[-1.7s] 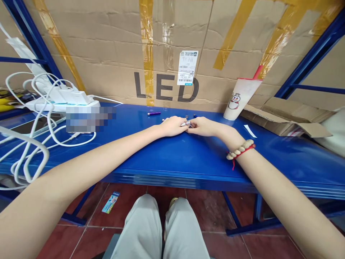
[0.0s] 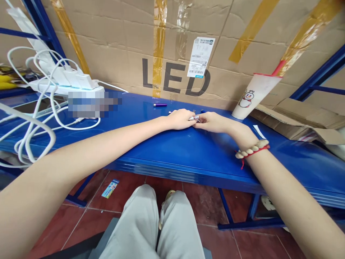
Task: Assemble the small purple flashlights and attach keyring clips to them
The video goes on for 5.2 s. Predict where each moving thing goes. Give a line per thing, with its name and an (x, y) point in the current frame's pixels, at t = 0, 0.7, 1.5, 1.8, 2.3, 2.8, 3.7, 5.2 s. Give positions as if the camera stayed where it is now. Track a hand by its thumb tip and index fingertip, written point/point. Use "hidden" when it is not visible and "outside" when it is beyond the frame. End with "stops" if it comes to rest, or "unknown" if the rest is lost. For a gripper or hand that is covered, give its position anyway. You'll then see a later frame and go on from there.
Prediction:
small purple flashlight: (192, 118) (193, 118) (190, 116) (190, 115) (188, 108) (188, 111) (187, 111) (189, 114)
metal keyring clip: (196, 117) (196, 117) (195, 113) stops
left hand: (195, 120)/(193, 123) (195, 120)/(193, 122) (194, 118)/(192, 123) (194, 117)/(193, 122) (193, 108)/(189, 116) (195, 110)/(189, 120) (195, 110)/(186, 121) (193, 116)/(190, 123)
right hand: (195, 125)/(195, 127) (194, 125)/(193, 127) (194, 124)/(195, 126) (194, 122)/(195, 125) (193, 113)/(187, 109) (192, 115)/(189, 117) (192, 115)/(189, 121) (191, 120)/(189, 124)

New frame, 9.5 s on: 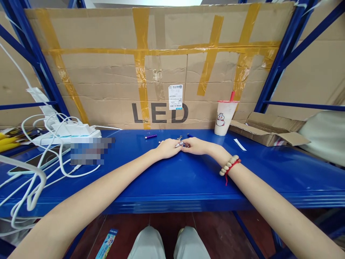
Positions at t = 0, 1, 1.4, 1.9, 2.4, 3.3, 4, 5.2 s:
small purple flashlight: (178, 145) (178, 144) (179, 144) (179, 145) (180, 144) (177, 140) (173, 137) (173, 138)
left hand: (181, 146)/(182, 149) (181, 146)/(181, 150) (182, 146)/(181, 150) (182, 146)/(181, 150) (182, 146)/(180, 149) (181, 140)/(176, 149) (180, 135)/(176, 145) (179, 136)/(179, 142)
right hand: (181, 149)/(179, 150) (182, 149)/(181, 151) (182, 150)/(180, 152) (183, 150)/(181, 152) (182, 151)/(182, 151) (180, 143)/(177, 143) (180, 139)/(174, 135) (182, 134)/(177, 132)

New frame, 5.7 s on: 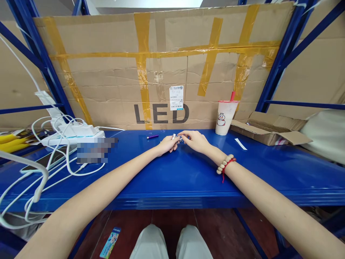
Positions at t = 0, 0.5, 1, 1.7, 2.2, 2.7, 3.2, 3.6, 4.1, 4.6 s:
left hand: (181, 136)/(178, 143) (181, 142)/(178, 149) (181, 141)/(179, 149) stops
right hand: (182, 136)/(177, 135) (182, 140)/(179, 144) (182, 140)/(179, 144) (182, 140)/(178, 144) (182, 141)/(181, 147) stops

